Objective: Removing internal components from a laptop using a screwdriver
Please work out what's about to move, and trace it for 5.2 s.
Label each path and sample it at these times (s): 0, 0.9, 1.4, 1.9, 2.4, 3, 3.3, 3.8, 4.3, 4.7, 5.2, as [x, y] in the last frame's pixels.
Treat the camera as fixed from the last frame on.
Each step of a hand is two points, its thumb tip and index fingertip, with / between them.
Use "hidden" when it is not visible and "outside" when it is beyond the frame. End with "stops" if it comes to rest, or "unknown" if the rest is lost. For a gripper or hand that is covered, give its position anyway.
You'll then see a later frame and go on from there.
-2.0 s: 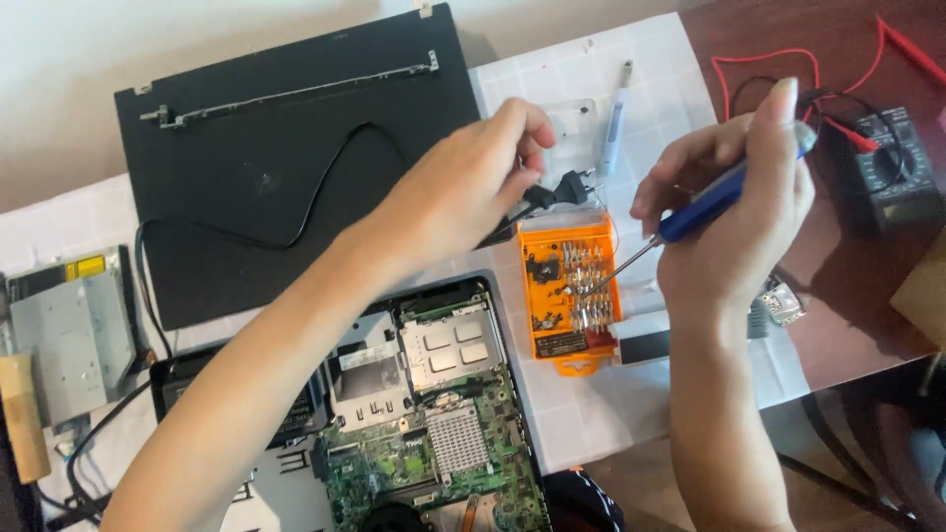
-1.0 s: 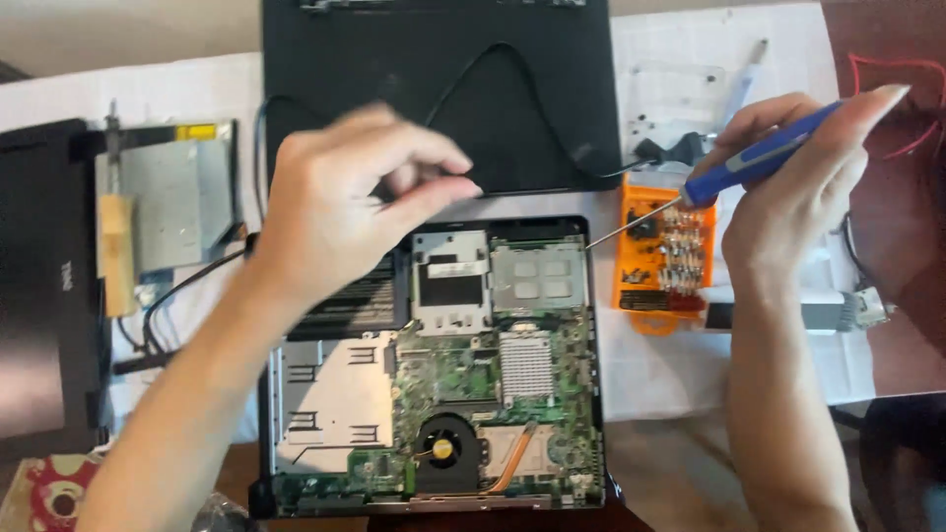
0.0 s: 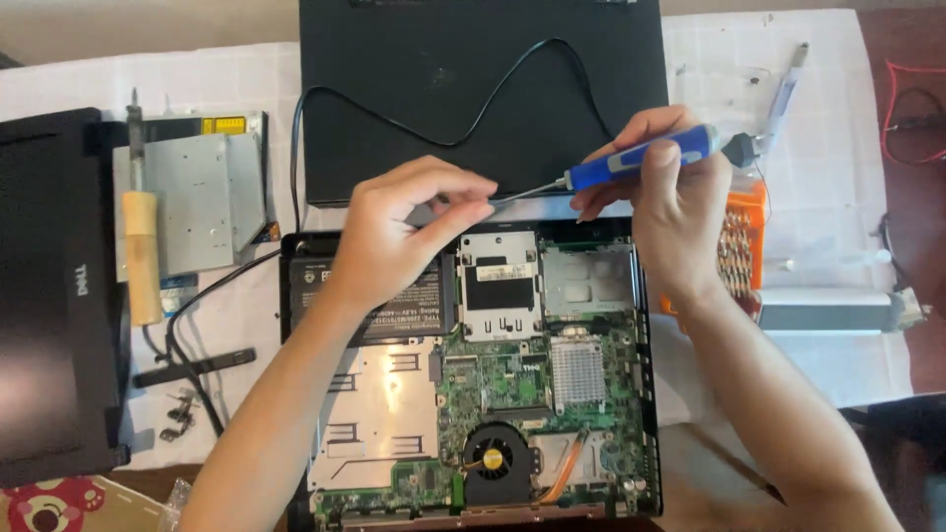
blue and grey screwdriver: [613, 167] [392, 167] [380, 151] [463, 169] [476, 202] [487, 213] [481, 233] stops
left hand: [488, 208]/[494, 196] [348, 215]/[362, 188] [377, 217]/[369, 197] [458, 229]/[457, 214] [459, 238]/[465, 210] [457, 244]/[476, 212] [458, 249]/[465, 237] [454, 254]/[469, 237] stops
right hand: [658, 130]/[626, 147] [355, 222]/[359, 137] [353, 204]/[359, 119] [438, 222]/[445, 135] [452, 244]/[462, 176] [480, 231]/[473, 194] [467, 251]/[450, 209] [455, 278]/[464, 219] [453, 277]/[467, 215] [449, 279]/[463, 208] [454, 286]/[457, 209]

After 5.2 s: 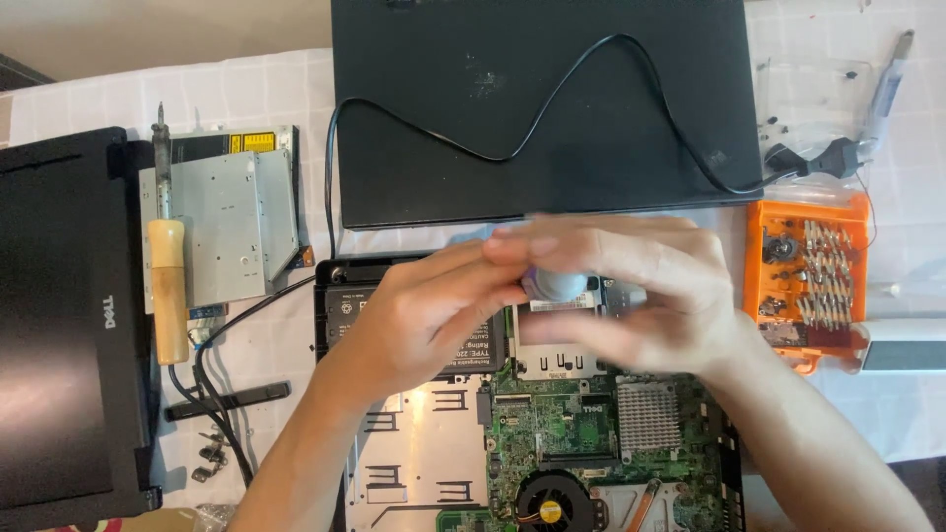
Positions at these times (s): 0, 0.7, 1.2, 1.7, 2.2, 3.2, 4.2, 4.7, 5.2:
blue and grey screwdriver: [553, 284] [529, 290] [537, 276] [578, 284] [523, 283] [556, 293] [560, 310] [536, 290] [562, 285]
left hand: [513, 300]/[531, 279] [544, 325]/[532, 252] [550, 309]/[559, 247] [555, 303]/[544, 282] [547, 308]/[500, 297] [536, 313]/[539, 271] [555, 337]/[556, 287] [534, 322]/[547, 265] [533, 314]/[540, 275]
right hand: [523, 345]/[530, 257] [574, 372]/[512, 262] [546, 306]/[543, 240] [547, 363]/[506, 233] [519, 319]/[554, 273] [519, 330]/[559, 259] [530, 345]/[538, 249] [537, 320]/[538, 223] [537, 320]/[568, 243]

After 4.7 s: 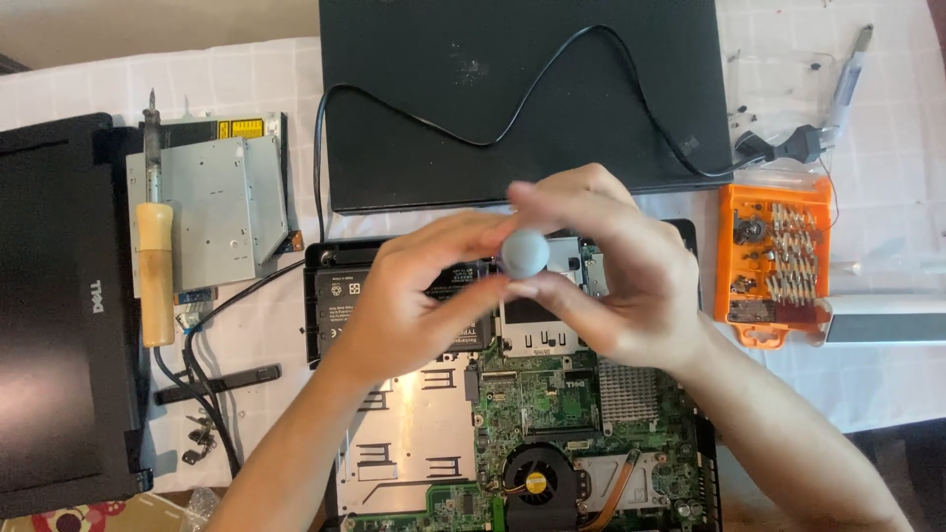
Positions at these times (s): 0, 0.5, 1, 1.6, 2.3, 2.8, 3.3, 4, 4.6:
blue and grey screwdriver: [520, 256] [545, 251] [545, 251] [558, 241] [546, 251] [544, 262] [566, 231] [641, 160] [676, 153]
left hand: [519, 288]/[531, 234] [519, 281]/[525, 245] [520, 278]/[525, 245] [516, 271]/[530, 248] [531, 279]/[539, 248] [537, 290]/[529, 251] [493, 232]/[499, 207] [503, 256]/[504, 253] [576, 253]/[593, 212]
right hand: [521, 283]/[522, 189] [521, 281]/[549, 205] [524, 286]/[552, 200] [574, 267]/[574, 207] [554, 288]/[552, 217] [530, 296]/[517, 234] [536, 274]/[538, 195] [633, 164]/[648, 92] [657, 148]/[660, 99]

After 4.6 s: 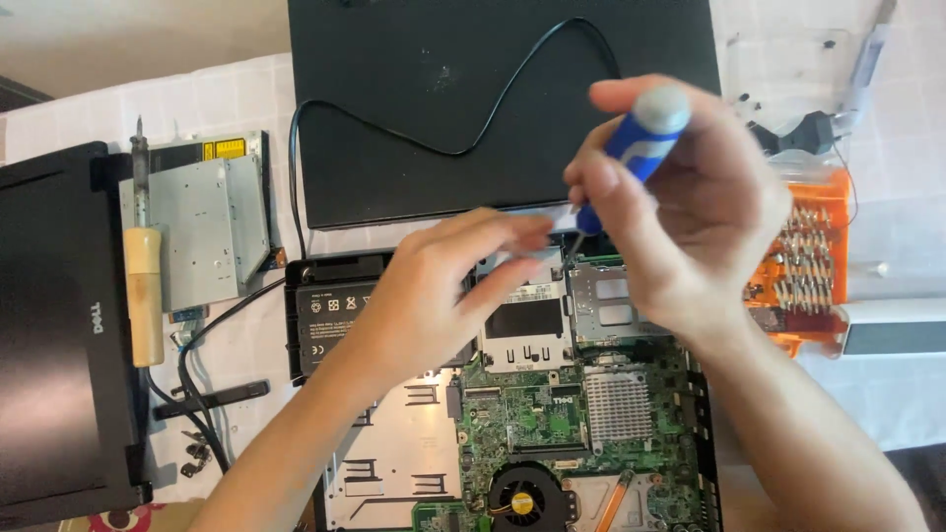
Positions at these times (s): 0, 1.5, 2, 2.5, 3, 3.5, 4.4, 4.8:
blue and grey screwdriver: [624, 163] [607, 252] [593, 263] [614, 267] [612, 257] [607, 263] [610, 268] [619, 246]
left hand: [539, 268]/[557, 223] [584, 277]/[606, 232] [599, 291]/[574, 237] [585, 290]/[602, 272] [613, 296]/[562, 263] [586, 294]/[612, 236] [604, 300]/[594, 252] [581, 282]/[611, 229]
right hand: [599, 158]/[605, 102] [636, 273]/[626, 241] [599, 293]/[591, 218] [616, 303]/[542, 225] [567, 305]/[595, 216] [591, 303]/[624, 216] [569, 308]/[582, 243] [585, 285]/[587, 182]

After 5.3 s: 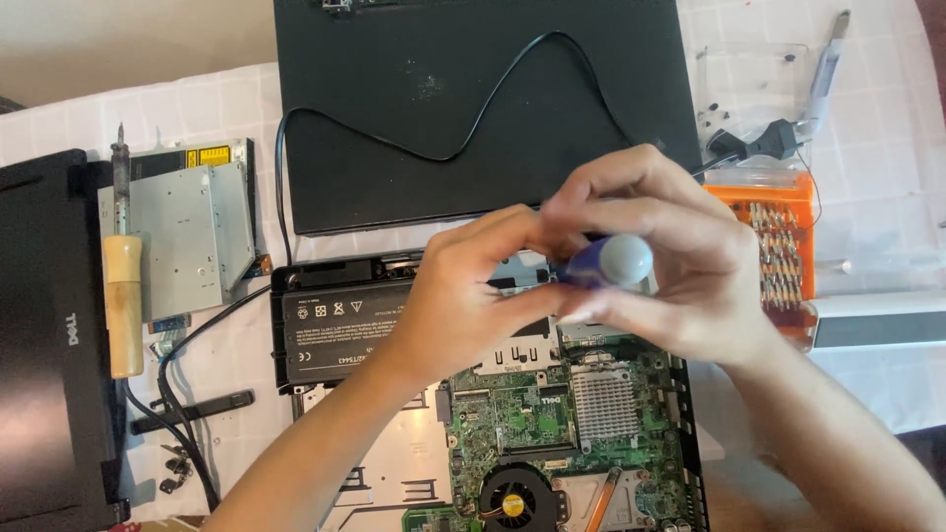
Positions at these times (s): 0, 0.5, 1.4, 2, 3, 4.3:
blue and grey screwdriver: [602, 263] [561, 241] [564, 253] [592, 231] [592, 245] [589, 265]
left hand: [586, 298]/[577, 260] [573, 289]/[553, 238] [565, 283]/[546, 247] [546, 266]/[570, 242] [545, 272]/[564, 246] [567, 341]/[564, 299]
right hand: [565, 306]/[559, 216] [541, 292]/[556, 231] [551, 283]/[531, 243] [574, 264]/[530, 179] [571, 284]/[541, 202] [563, 299]/[557, 269]

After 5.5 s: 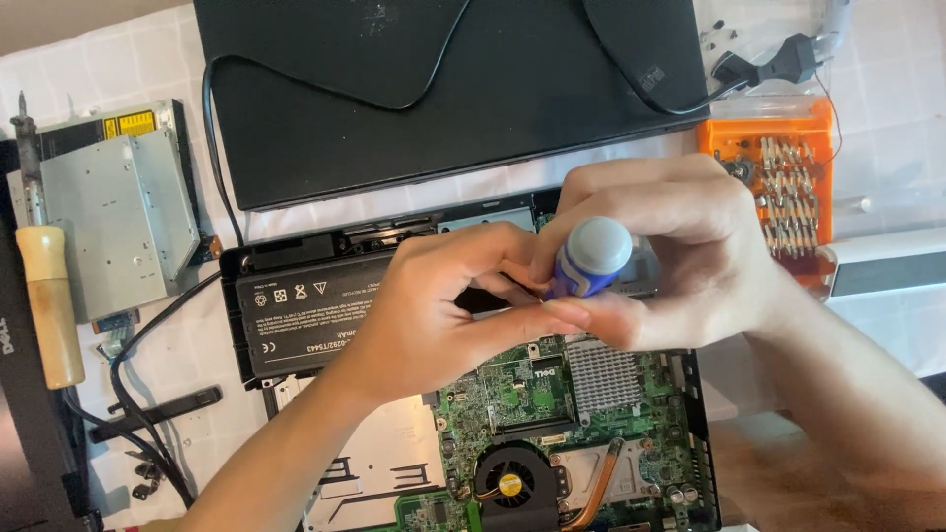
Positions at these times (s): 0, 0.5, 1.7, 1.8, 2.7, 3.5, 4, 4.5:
blue and grey screwdriver: [585, 263] [591, 289] [610, 367] [613, 368] [618, 329] [603, 333] [617, 334] [619, 319]
left hand: [571, 331]/[546, 295] [558, 329]/[564, 312] [597, 413]/[622, 333] [590, 383]/[636, 329] [594, 360]/[596, 315] [606, 371]/[571, 327] [594, 368]/[546, 353] [598, 382]/[580, 339]
right hand: [549, 311]/[538, 273] [565, 363]/[579, 260] [676, 431]/[609, 410] [691, 417]/[618, 431] [596, 409]/[526, 308] [592, 404]/[539, 342] [600, 409]/[530, 345] [583, 400]/[556, 346]

